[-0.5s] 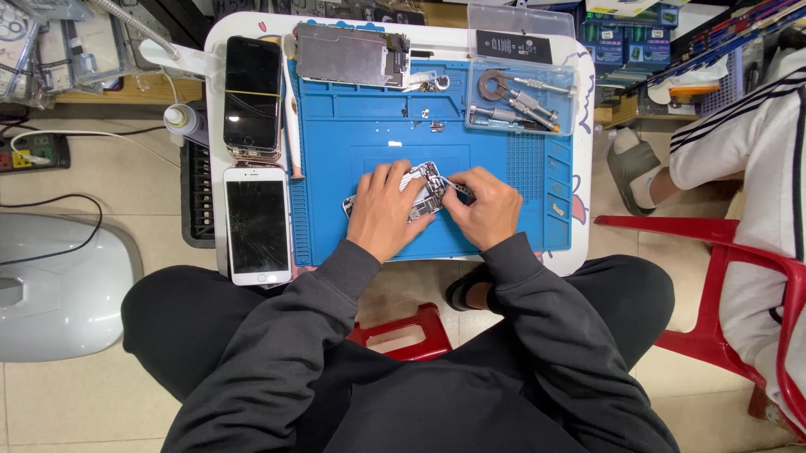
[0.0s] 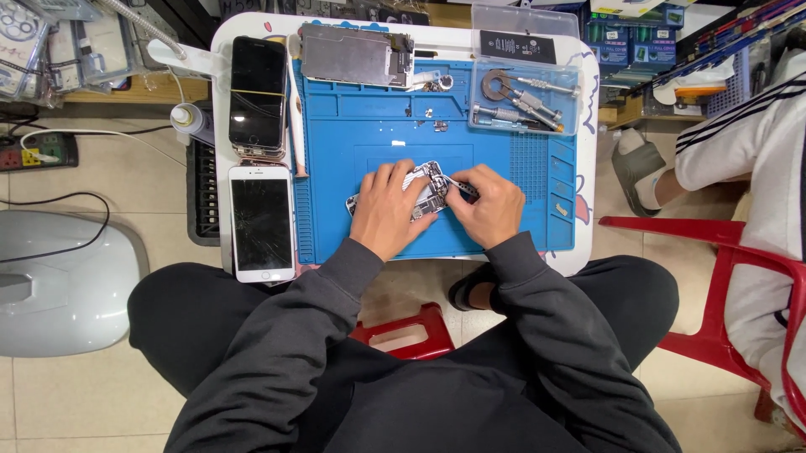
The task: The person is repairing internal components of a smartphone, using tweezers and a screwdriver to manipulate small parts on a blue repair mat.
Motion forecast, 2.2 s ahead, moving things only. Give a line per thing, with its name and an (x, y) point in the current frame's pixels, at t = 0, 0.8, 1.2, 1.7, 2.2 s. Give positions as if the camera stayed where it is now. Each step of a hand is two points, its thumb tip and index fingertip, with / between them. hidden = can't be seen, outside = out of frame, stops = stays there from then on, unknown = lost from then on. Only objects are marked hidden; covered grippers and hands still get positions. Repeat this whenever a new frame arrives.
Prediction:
curved tweezers with black handle: (462, 187) (481, 197) (481, 195) (470, 206) (464, 206)
right hand: (455, 182)/(452, 182) (470, 194)/(472, 181) (480, 186)/(474, 173) (456, 199)/(454, 198) (452, 201)/(453, 201)

